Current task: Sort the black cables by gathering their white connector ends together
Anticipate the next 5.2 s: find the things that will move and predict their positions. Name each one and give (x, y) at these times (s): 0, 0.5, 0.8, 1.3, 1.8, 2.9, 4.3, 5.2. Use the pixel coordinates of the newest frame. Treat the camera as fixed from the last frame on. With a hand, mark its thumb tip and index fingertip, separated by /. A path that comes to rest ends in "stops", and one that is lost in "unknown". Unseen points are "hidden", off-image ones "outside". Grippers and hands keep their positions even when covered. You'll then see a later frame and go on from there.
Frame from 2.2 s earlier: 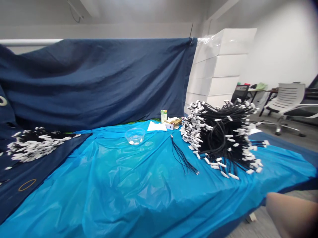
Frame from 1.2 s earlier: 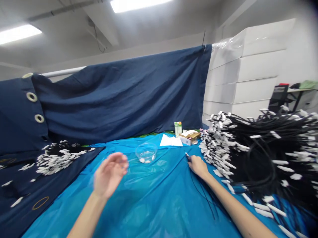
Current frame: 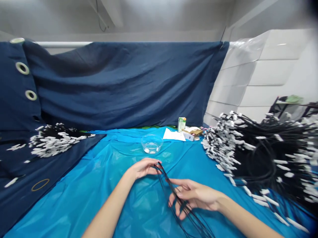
black cable bundle with white connector end: (179, 200) (175, 208) (173, 207) (170, 206) (172, 206) (173, 208) (178, 207) (181, 205)
small white plastic connector housing: hidden hidden hidden hidden (160, 148) (165, 165) (168, 162) (169, 165)
left hand: (159, 163)/(162, 163) (156, 164)/(158, 167) (155, 166)/(158, 166) (157, 162)/(159, 166) (160, 165)/(161, 168) (165, 165)/(163, 170) (168, 165)/(167, 167) (171, 167)/(171, 170)
right hand: (179, 196)/(166, 181) (154, 143)/(151, 142) unknown

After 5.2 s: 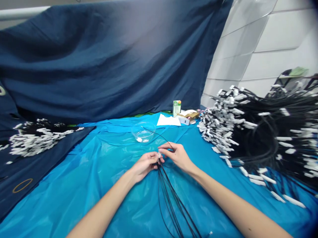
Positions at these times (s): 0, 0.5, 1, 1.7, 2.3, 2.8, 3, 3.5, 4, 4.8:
small white plastic connector housing: (160, 154) (159, 152) (157, 150) (156, 148) (157, 149) (158, 150) (158, 150) (158, 151) (157, 149) (154, 147)
left hand: (161, 156)/(162, 159) (161, 156)/(160, 157) (159, 153)/(159, 154) (158, 152)/(158, 151) (159, 152)/(159, 153) (159, 153)/(160, 154) (159, 153)/(160, 155) (160, 153)/(160, 156) (159, 153)/(159, 154) (156, 151)/(156, 151)
right hand: (160, 151)/(158, 149) (170, 138)/(167, 136) (181, 133)/(176, 129) (166, 149)/(164, 148) (165, 151)/(166, 153) (164, 153)/(163, 155) (165, 152)/(165, 154) (164, 152)/(160, 148) (163, 151)/(161, 149) (161, 162)/(154, 159)

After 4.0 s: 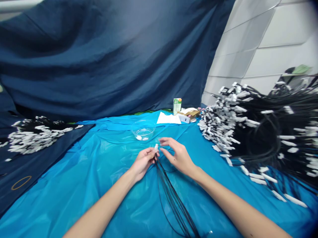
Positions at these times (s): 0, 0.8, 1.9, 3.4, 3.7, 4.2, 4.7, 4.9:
black cable bundle with white connector end: (171, 194) (172, 194) (172, 193) (172, 191) (173, 191) (179, 189) stops
left hand: (158, 151)/(158, 153) (155, 150)/(156, 149) (153, 148)/(154, 147) (153, 148)/(154, 148) (154, 149)/(155, 149) stops
right hand: (163, 150)/(160, 147) (160, 160)/(154, 158) (162, 161)/(153, 156) (160, 158)/(155, 155) (159, 157)/(156, 155) (173, 135)/(169, 135) (182, 129)/(177, 125) (170, 140)/(165, 136)

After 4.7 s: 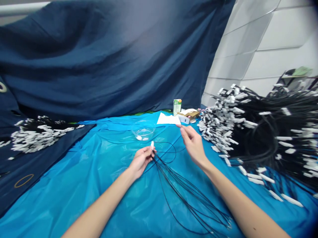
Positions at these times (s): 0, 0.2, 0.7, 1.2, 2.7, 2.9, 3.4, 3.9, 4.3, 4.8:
black cable bundle with white connector end: (179, 185) (179, 185) (180, 188) (181, 189) (182, 188) (182, 189) (181, 190) stops
small white plastic connector housing: (153, 145) (152, 144) (154, 145) (155, 145) (156, 146) (156, 146) (158, 148) (159, 150) stops
left hand: (155, 148)/(155, 150) (155, 149)/(155, 150) (156, 148)/(156, 148) (156, 149)/(157, 149) (157, 149)/(158, 151) (157, 149)/(158, 151) (159, 151)/(159, 153) (160, 152)/(159, 155) stops
right hand: (182, 130)/(177, 126) (170, 140)/(165, 136) (166, 146)/(165, 147) (165, 146)/(165, 147) (164, 148)/(164, 149) (164, 148)/(164, 150) (164, 149)/(166, 151) (164, 153)/(165, 156) stops

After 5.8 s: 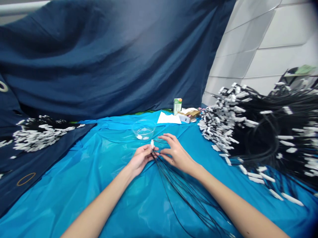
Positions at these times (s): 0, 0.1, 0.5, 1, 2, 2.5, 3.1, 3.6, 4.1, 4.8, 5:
black cable bundle with white connector end: (178, 187) (178, 187) (178, 185) (179, 185) (176, 188) (170, 180) (176, 184) (180, 188) stops
small white plastic connector housing: (152, 143) (151, 143) (150, 142) (151, 143) (153, 143) (143, 138) (153, 144) (157, 145) (157, 146) (158, 148) (159, 149)
left hand: (154, 148)/(156, 149) (153, 147)/(155, 148) (152, 146)/(153, 146) (154, 147)/(154, 146) (156, 148)/(157, 147) (145, 141)/(148, 142) (154, 148)/(156, 148) (158, 150)/(160, 151) (158, 150)/(160, 151) (159, 151)/(161, 154) (160, 152)/(161, 154)
right hand: (162, 155)/(160, 155) (162, 153)/(159, 152) (162, 153)/(156, 150) (160, 156)/(155, 153) (161, 154)/(156, 151) (166, 153)/(167, 161) (176, 137)/(169, 131) (166, 148)/(164, 147) (166, 148)/(164, 148) (165, 149)/(167, 151) (166, 150)/(161, 148)

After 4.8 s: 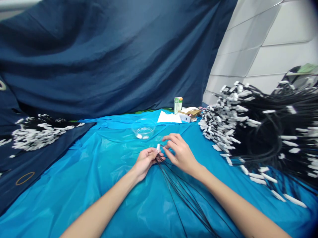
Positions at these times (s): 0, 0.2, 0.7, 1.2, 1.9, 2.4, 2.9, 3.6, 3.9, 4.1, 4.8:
black cable bundle with white connector end: (180, 190) (180, 190) (180, 191) (179, 190) (178, 190) (178, 190) (179, 190) (178, 189) (177, 189) (176, 187) (176, 185)
small white plastic connector housing: (158, 147) (159, 149) (159, 149) (157, 147) (156, 146) (156, 147) (156, 146) (156, 146) (155, 145) (155, 146) (152, 143)
left hand: (159, 151)/(160, 153) (160, 152)/(161, 154) (161, 152)/(161, 154) (159, 151)/(159, 152) (157, 150)/(157, 150) (157, 151)/(158, 151) (158, 151)/(158, 151) (158, 151)/(158, 151) (156, 149)/(157, 150) (156, 149)/(158, 152) (154, 146)/(155, 148)
right hand: (166, 149)/(167, 151) (166, 150)/(160, 148) (166, 149)/(165, 151) (165, 149)/(161, 146) (163, 160)/(157, 159) (163, 159)/(157, 158) (162, 158)/(158, 158) (162, 155)/(157, 155) (166, 146)/(162, 145) (178, 133)/(173, 132) (168, 143)/(167, 145)

